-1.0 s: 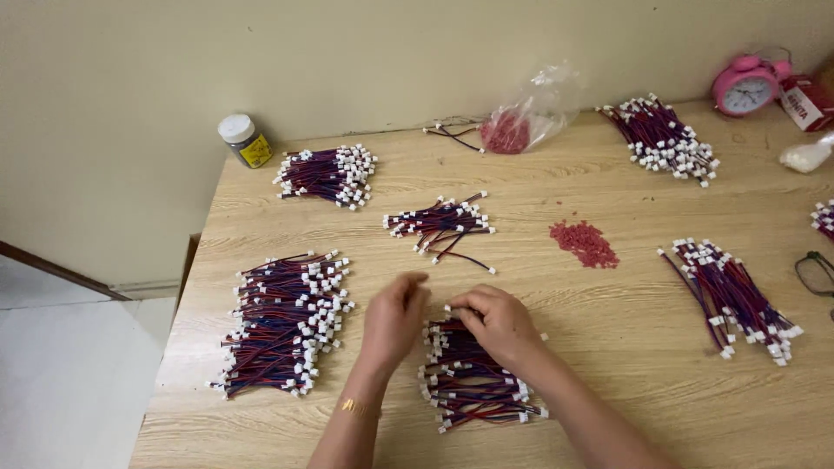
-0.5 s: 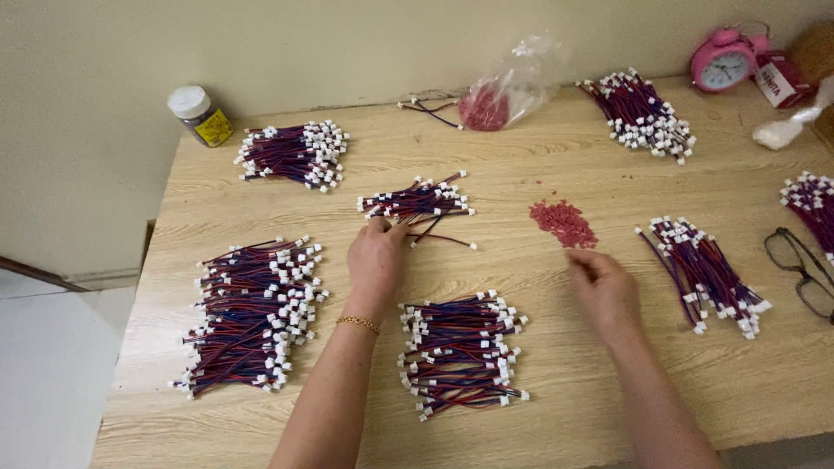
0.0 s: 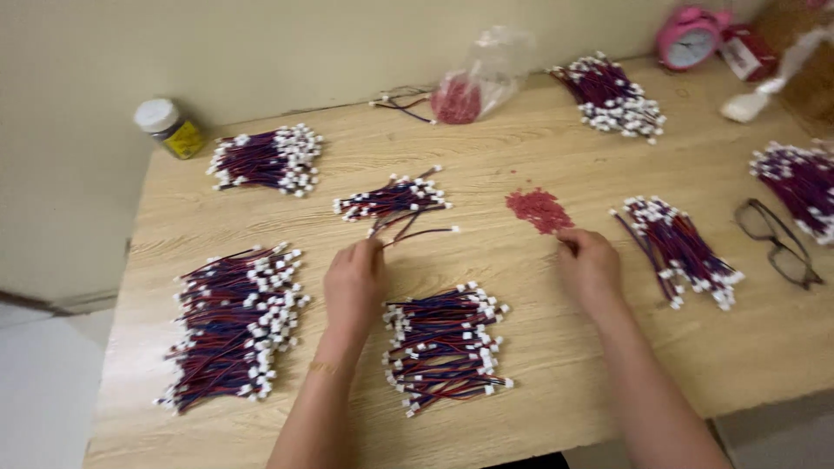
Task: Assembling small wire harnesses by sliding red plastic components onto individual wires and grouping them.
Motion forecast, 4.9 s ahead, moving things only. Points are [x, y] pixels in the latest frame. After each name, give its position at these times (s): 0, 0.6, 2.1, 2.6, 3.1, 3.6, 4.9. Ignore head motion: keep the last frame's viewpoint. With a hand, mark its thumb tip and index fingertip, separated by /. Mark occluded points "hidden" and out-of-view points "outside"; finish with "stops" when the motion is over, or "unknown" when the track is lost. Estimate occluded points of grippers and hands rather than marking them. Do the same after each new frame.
red and blue wire with white connectors: [420, 232] [429, 279] [430, 287] [430, 291] [430, 295] hidden [434, 285]
left hand: [379, 251]/[379, 247] [395, 293]/[394, 279] [403, 295]/[406, 286] [410, 299]/[412, 289] [413, 300]/[405, 286] [418, 310]/[408, 289] [395, 265]/[389, 255]
right hand: [560, 249]/[561, 235] [550, 255]/[537, 243] [442, 300]/[437, 283] [431, 296]/[427, 286] [429, 299]/[423, 289] [421, 315]/[415, 307] [511, 245]/[512, 230]

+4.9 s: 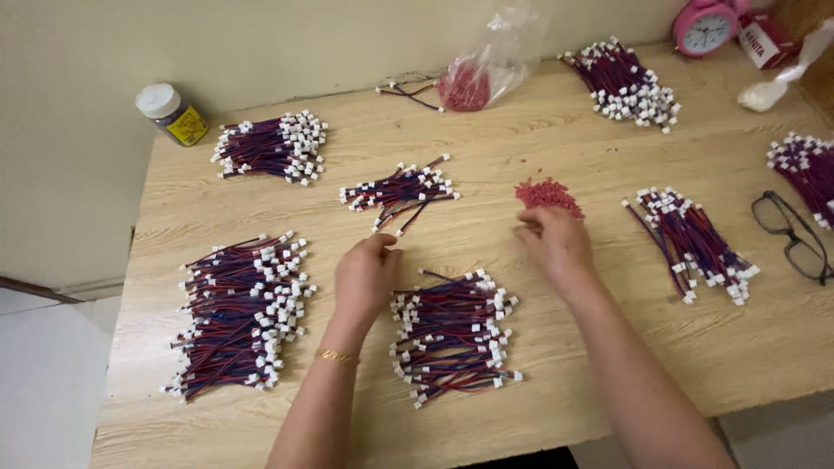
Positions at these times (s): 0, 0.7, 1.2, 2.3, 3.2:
red and blue wire with white connectors: [414, 216] [404, 213] [409, 224] [405, 235] [401, 249]
left hand: [401, 255]/[395, 245] [388, 224]/[389, 225] [398, 201]/[395, 198] [398, 224]/[398, 221] [430, 293]/[420, 272]
right hand: [519, 236]/[521, 220] [545, 221]/[545, 216] [533, 225]/[538, 220] [518, 236]/[520, 227] [436, 299]/[428, 287]

